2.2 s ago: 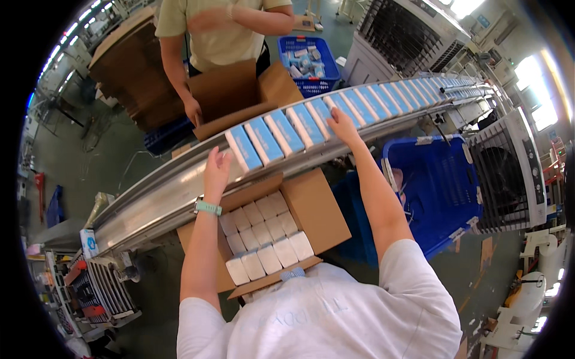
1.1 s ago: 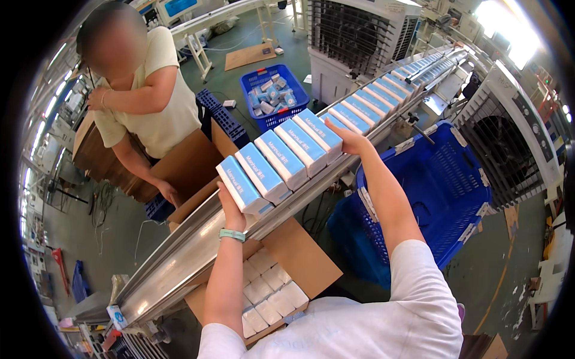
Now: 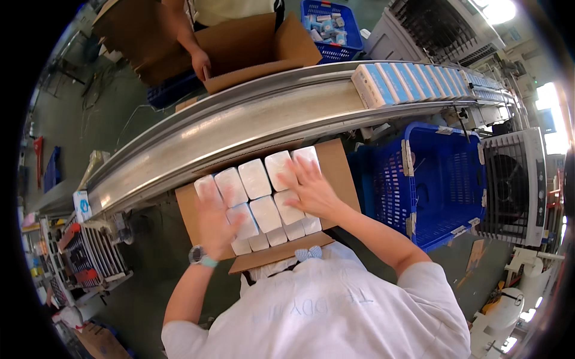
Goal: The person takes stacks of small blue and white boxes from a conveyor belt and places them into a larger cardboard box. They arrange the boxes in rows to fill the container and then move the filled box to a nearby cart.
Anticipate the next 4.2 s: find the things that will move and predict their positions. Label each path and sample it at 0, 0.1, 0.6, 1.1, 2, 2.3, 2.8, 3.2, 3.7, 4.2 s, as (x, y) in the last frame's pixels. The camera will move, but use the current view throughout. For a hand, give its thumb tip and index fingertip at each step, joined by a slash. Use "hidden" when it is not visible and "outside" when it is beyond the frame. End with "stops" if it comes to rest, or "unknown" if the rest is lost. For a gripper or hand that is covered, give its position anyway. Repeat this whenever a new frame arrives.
stack of blue and white tissue packs: (260, 193) (259, 189) (259, 189) (260, 191) (260, 181) stops
single blue and white tissue pack: (242, 221) (242, 215) (248, 208) (248, 208) (250, 205) (253, 206) (222, 236) (254, 233) (305, 235) (315, 257)
left hand: (236, 211)/(224, 187) (257, 213)/(243, 185) (255, 209)/(238, 184) (245, 198)/(238, 181) (242, 211)/(231, 185) (246, 210)/(236, 184) (203, 195)/(238, 189) (228, 232)/(226, 197) (226, 306)/(155, 185) (263, 316)/(184, 197)
right hand: (291, 196)/(289, 169) (278, 204)/(274, 173) (272, 208)/(266, 186) (270, 209)/(260, 199) (254, 213)/(264, 204) (258, 209)/(268, 208) (272, 239)/(267, 237) (280, 197)/(270, 196) (335, 195)/(328, 194) (346, 206)/(349, 199)

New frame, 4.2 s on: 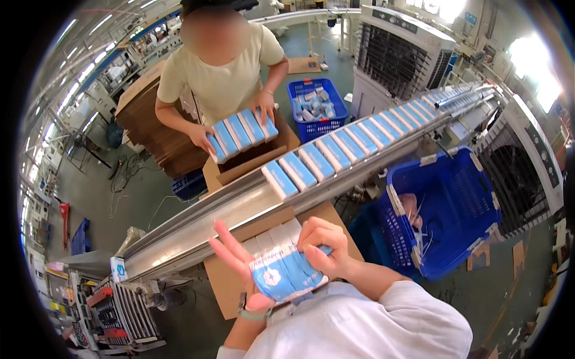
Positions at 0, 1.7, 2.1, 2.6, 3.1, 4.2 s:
single blue and white tissue pack: (289, 272) (277, 271) (256, 272) (247, 273) (256, 275) hidden
left hand: (250, 308)/(208, 235) (260, 269)/(256, 250) (262, 269)/(257, 250) (259, 268)/(255, 250) (241, 270)/(229, 259) (249, 271)/(230, 273)
right hand: (311, 238)/(313, 233) (281, 265)/(277, 258) (256, 276)/(251, 269) (246, 270)/(243, 255) (280, 269)/(273, 253) (291, 274)/(288, 263)

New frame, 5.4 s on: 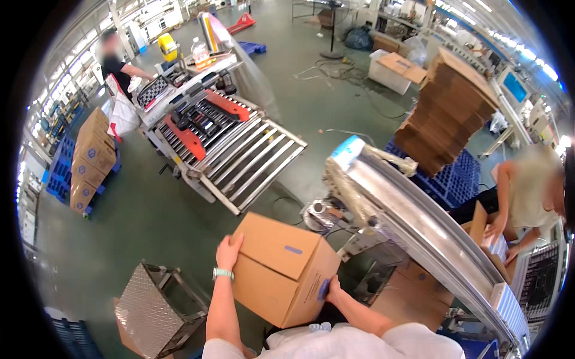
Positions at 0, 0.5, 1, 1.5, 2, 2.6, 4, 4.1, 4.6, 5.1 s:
brown cardboard carton: (284, 267) (243, 162) (214, 114) (212, 109) hidden hidden hidden hidden hidden hidden
brown cardboard carton: hidden hidden hidden hidden hidden hidden (471, 326) (468, 327) (455, 322) (430, 303)
left hand: (242, 237)/(234, 239) (233, 143)/(223, 138) (224, 134)/(220, 124) (224, 104)/(224, 102) (284, 216)/(284, 216) (325, 303)/(332, 300) (445, 303)/(455, 272) (441, 319)/(459, 288) (419, 352)/(424, 339) (409, 283)/(419, 267)
right hand: (333, 272)/(318, 276) (270, 189)/(259, 188) (241, 133)/(233, 142) (250, 184)/(247, 188) outside unknown

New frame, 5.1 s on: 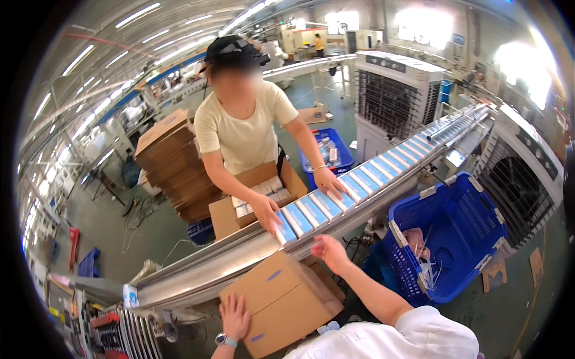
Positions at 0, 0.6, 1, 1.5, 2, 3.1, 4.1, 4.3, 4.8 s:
brown cardboard carton: (280, 303) (291, 287) (286, 299) (297, 297) (313, 295) (336, 281) stops
row of blue and white tissue packs: hidden (348, 190) (348, 190) (348, 190) (348, 190) (335, 204) (348, 299) (343, 302) (345, 293)
left hand: (248, 313)/(240, 298) (254, 310)/(250, 302) (246, 306)/(242, 297) (248, 307)/(246, 301) (283, 320)/(269, 319) (302, 225)/(300, 227) (327, 320)/(318, 316) (323, 312)/(321, 312) outside
right hand: (325, 238)/(317, 239) (272, 308)/(260, 301) (278, 330)/(264, 308) (340, 277)/(336, 275) (351, 290)/(353, 276) (346, 201)/(351, 192) (369, 294)/(368, 285) (357, 295)/(356, 293) (361, 274)/(357, 267)

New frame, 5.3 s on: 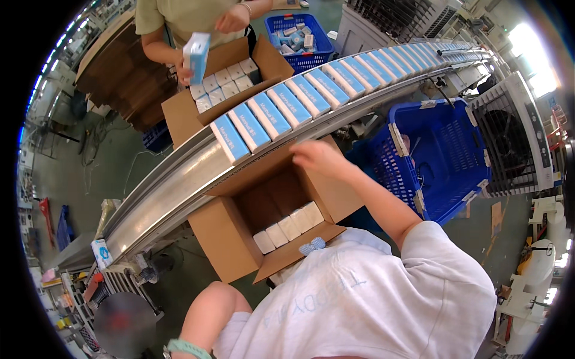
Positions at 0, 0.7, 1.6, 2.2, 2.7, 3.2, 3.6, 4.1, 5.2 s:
stack of blue and white tissue packs: (267, 117) (239, 135) (270, 84) (259, 114) (231, 121) (272, 207) (269, 206) stops
row of blue and white tissue packs: hidden hidden hidden hidden (282, 100) (282, 100) (282, 100) (282, 100) (234, 132)
right hand: (298, 159)/(293, 149) (274, 115)/(284, 104) (316, 61)/(325, 47) (315, 75)/(300, 83) (299, 83)/(283, 94) (321, 163)/(316, 155) (283, 200)/(284, 189) (279, 202)/(278, 186) (276, 124)/(286, 100)

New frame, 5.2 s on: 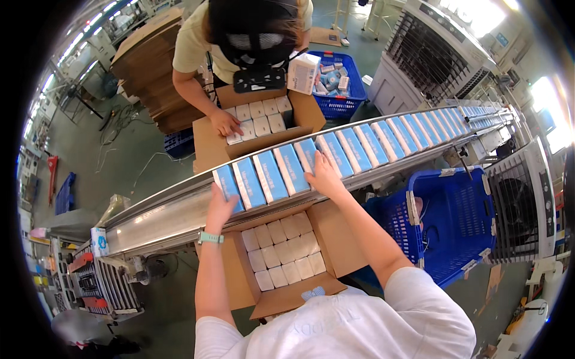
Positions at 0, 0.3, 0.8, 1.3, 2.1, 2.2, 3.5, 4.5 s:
row of blue and white tissue packs: (268, 176) (238, 177) (294, 282) stops
row of blue and white tissue packs: (361, 147) (361, 147) (361, 147) (361, 147) (265, 206) (264, 210) (280, 259) (288, 255)
left hand: (232, 194)/(217, 182) (214, 198)/(194, 177) (265, 279)/(257, 274) (269, 224)/(265, 218) (234, 243)/(176, 238) (234, 248)/(177, 244) (254, 275)/(226, 255) (255, 208)/(249, 197)
right hand: (306, 172)/(320, 151) (281, 168)/(302, 138) (312, 261)/(319, 254) (350, 173)/(353, 166) (319, 216)/(358, 186) (318, 220)/(357, 190) (322, 253)/(331, 223) (350, 158)/(353, 146)

